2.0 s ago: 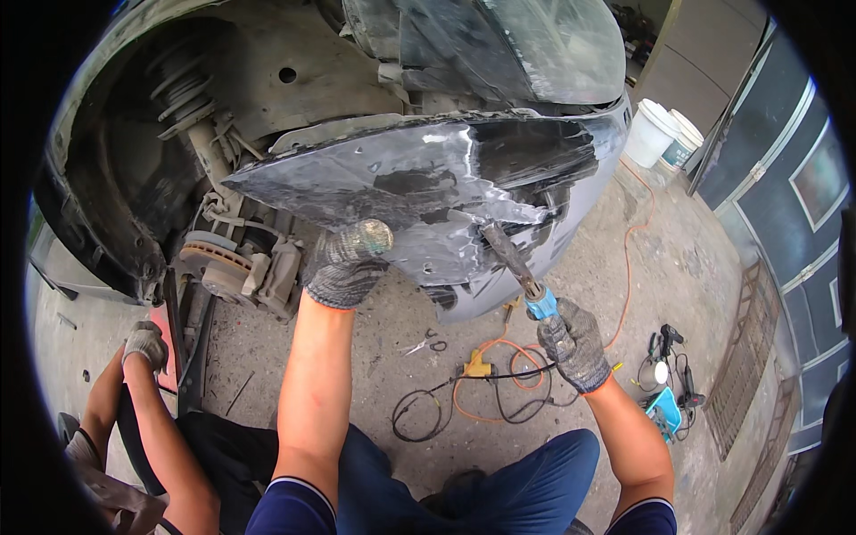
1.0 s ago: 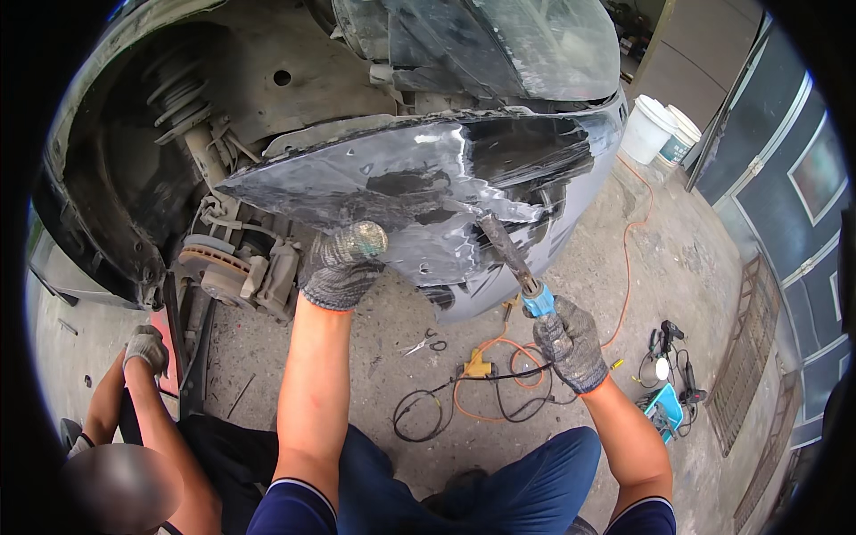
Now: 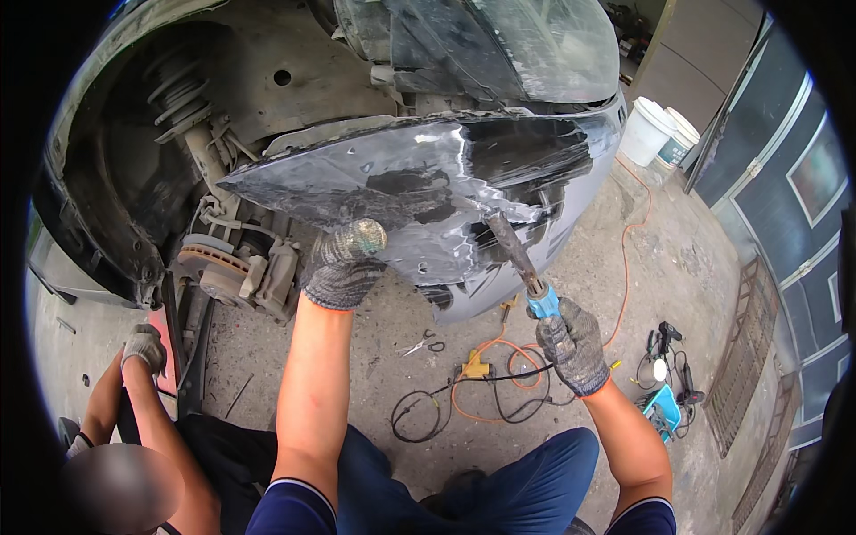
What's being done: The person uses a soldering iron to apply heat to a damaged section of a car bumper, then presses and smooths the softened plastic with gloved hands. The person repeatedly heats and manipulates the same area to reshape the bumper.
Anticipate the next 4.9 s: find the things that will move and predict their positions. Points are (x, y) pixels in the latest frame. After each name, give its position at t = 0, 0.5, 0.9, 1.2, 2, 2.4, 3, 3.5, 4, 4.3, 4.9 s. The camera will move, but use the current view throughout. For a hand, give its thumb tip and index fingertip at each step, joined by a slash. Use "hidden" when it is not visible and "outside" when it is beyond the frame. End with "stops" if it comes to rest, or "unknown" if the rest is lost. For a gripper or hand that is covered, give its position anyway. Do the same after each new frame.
blue-handled soldering iron: (536, 288) (532, 286) (530, 282) (528, 284) (537, 287) (536, 290) (534, 294) (528, 296) (521, 300) stops
left hand: (377, 217)/(420, 171) (373, 192)/(414, 170) (371, 197)/(415, 171) (374, 194)/(415, 169) (375, 202)/(415, 168) (379, 228)/(414, 168) (377, 227)/(420, 174) (375, 224)/(416, 173) (371, 225)/(417, 173) (377, 227)/(416, 173) (364, 216)/(402, 173)
right hand: (543, 317)/(537, 317) (541, 316)/(536, 316) (539, 312)/(534, 313) (536, 313)/(532, 314) (544, 315)/(536, 317) (542, 320)/(534, 320) (538, 324)/(535, 326) (532, 329)/(530, 326) (527, 328)/(527, 327) stops

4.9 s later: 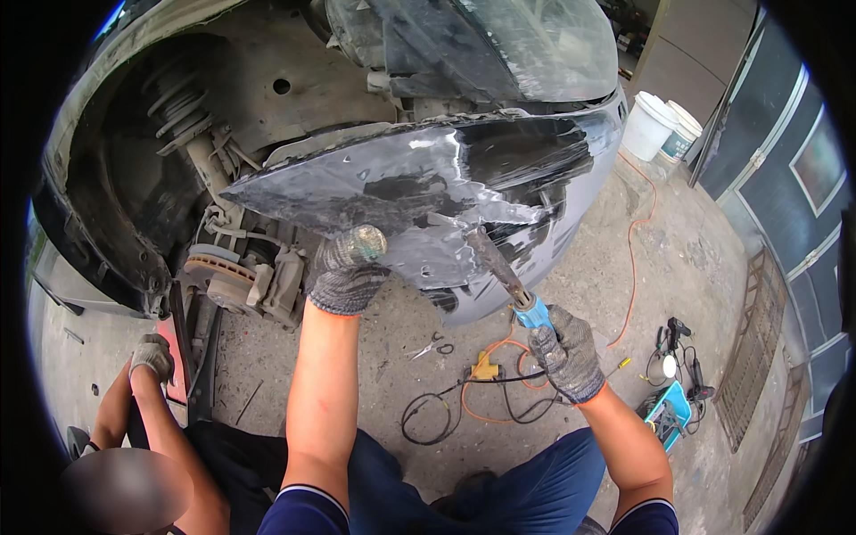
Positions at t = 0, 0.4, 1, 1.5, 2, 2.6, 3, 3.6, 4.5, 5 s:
blue-handled soldering iron: (524, 298) (522, 303) (521, 302) (521, 300) (569, 354) (566, 404) (565, 400) stops
damaged gray car bumper: (464, 211) (465, 211) (463, 211) (466, 211) (468, 209) (482, 214) (484, 209) (491, 212) (495, 217) (524, 228)
left hand: (366, 223)/(404, 179) (378, 234)/(417, 177) (361, 201)/(397, 177) (378, 230)/(404, 177) (358, 201)/(394, 177) (353, 220)/(338, 194) (381, 169)/(338, 180) (394, 184)/(342, 185) (368, 186)/(312, 170) (347, 188)/(279, 99)
right hand: (529, 326)/(531, 327) (530, 330)/(528, 324) (527, 331)/(527, 328) (525, 330)/(523, 325) (568, 372)/(558, 373) (560, 423)/(548, 423) (558, 419)/(546, 419) (559, 417)/(547, 417) (560, 415)/(549, 416) (553, 417)/(543, 419)

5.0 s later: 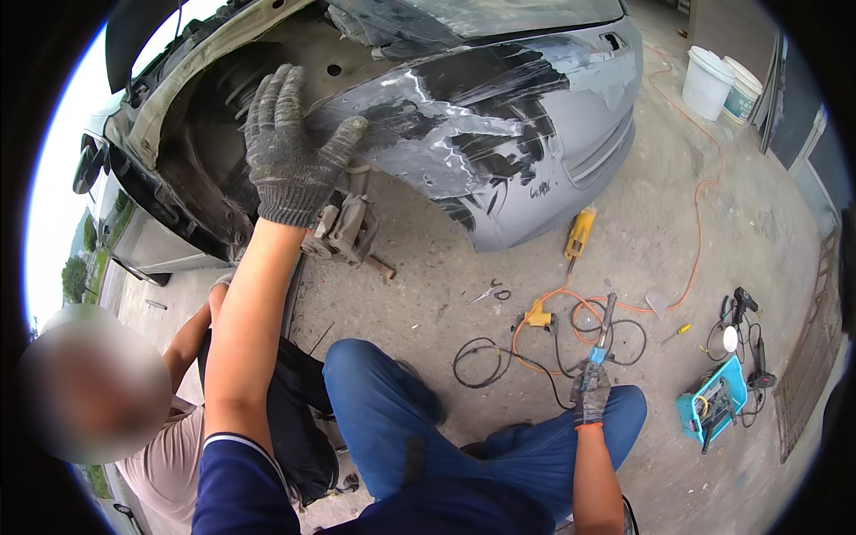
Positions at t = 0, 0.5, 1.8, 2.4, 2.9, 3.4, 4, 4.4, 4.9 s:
blue-handled soldering iron: (602, 344) (595, 344) (604, 344) (600, 344) (601, 343) (650, 319) (643, 258) (528, 242) (502, 225)
damaged gray car bumper: (492, 134) (499, 131) (496, 133) (493, 136) (492, 134) (486, 128) (451, 132) (430, 132) (390, 126)
left hand: (353, 120)/(300, 76) (398, 115)/(403, 91) (363, 137)/(387, 64) (331, 129)/(338, 89) (357, 125)/(336, 114) (336, 123)/(302, 73) (318, 143)/(341, 127) (360, 132)/(369, 110) (355, 126)/(363, 105)
right hand: (591, 363)/(582, 365) (588, 362)/(579, 365) (593, 364)/(585, 366) (592, 365)/(583, 366) (591, 364)/(583, 365) (642, 340)/(626, 338) (634, 302)/(613, 298) (513, 278)/(514, 273) (481, 256)/(492, 254)

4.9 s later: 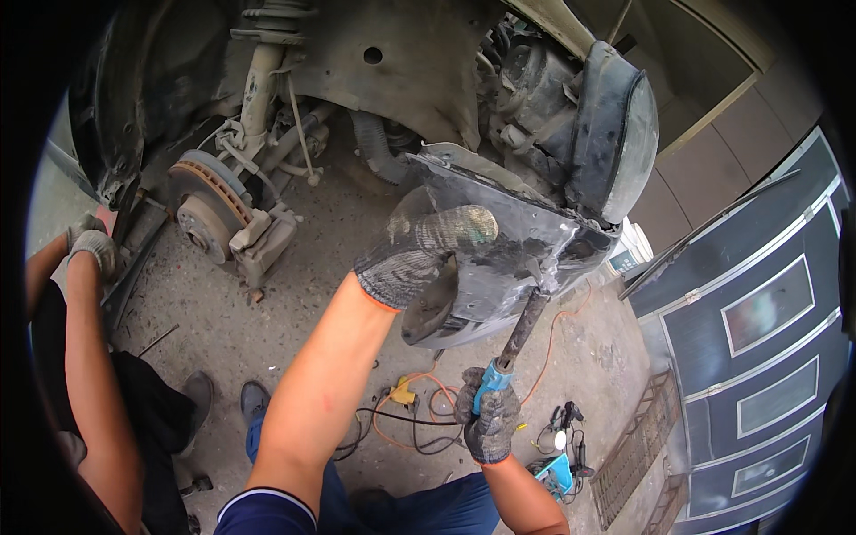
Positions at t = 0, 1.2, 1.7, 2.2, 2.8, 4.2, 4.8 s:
blue-handled soldering iron: (504, 362) (462, 347) (447, 338) (453, 335) (447, 335) (454, 329) (457, 340)
damaged gray car bumper: (522, 257) (536, 261) stops
left hand: (479, 217)/(485, 189) (455, 194)/(451, 174) (454, 196)/(443, 165) (436, 187)/(446, 171) (412, 173)/(455, 167) stops
right hand: (492, 391)/(468, 375) (450, 373)/(434, 359) (437, 364)/(422, 346) (446, 360)/(432, 347) (439, 359)/(427, 352) (446, 352)/(433, 342) (452, 361)/(435, 350)

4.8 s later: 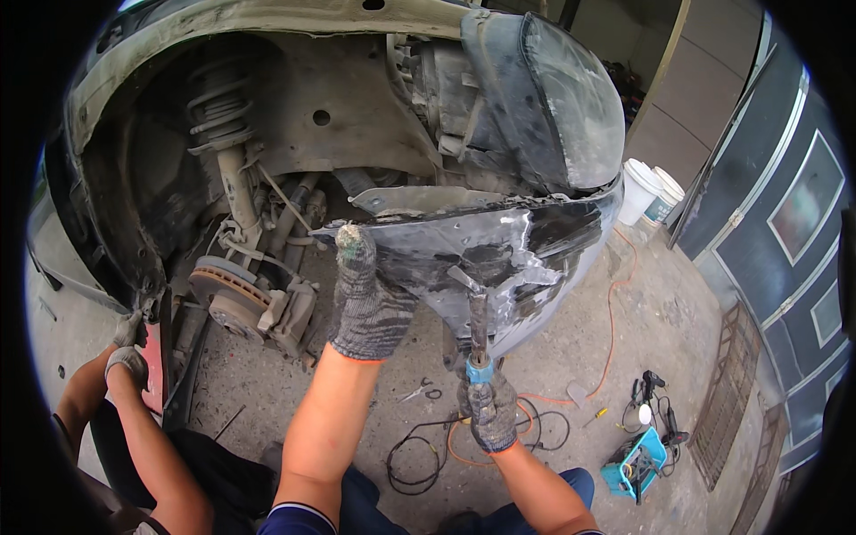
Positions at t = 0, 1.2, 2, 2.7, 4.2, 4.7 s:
left hand: (342, 229)/(404, 198) (341, 231)/(399, 202) (337, 230)/(399, 202) (332, 230)/(395, 201) stops

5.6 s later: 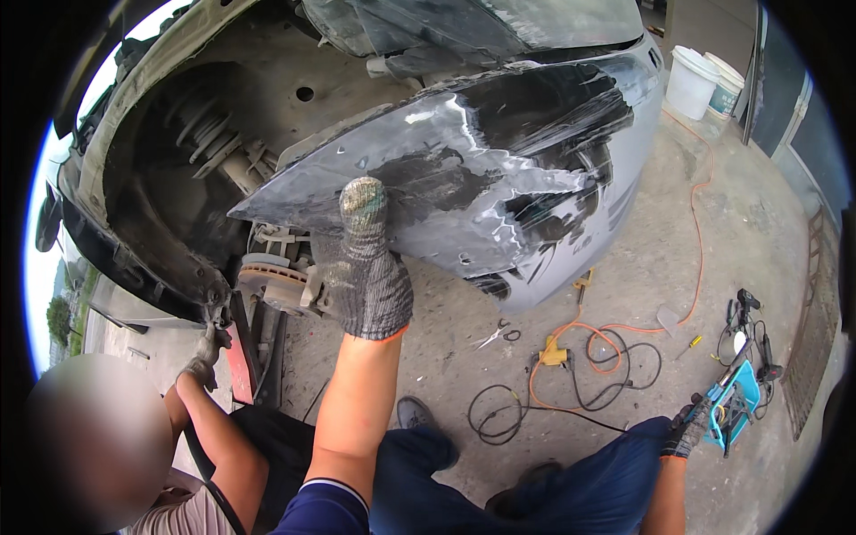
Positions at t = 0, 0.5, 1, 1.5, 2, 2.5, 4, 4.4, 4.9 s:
left hand: (364, 196)/(349, 174) (317, 186)/(338, 166) (292, 199)/(291, 185) (249, 209)/(299, 169) (449, 239)/(439, 252) (411, 240)/(420, 235) (507, 287)/(476, 285) (469, 264)/(449, 275) (489, 323)/(473, 302)

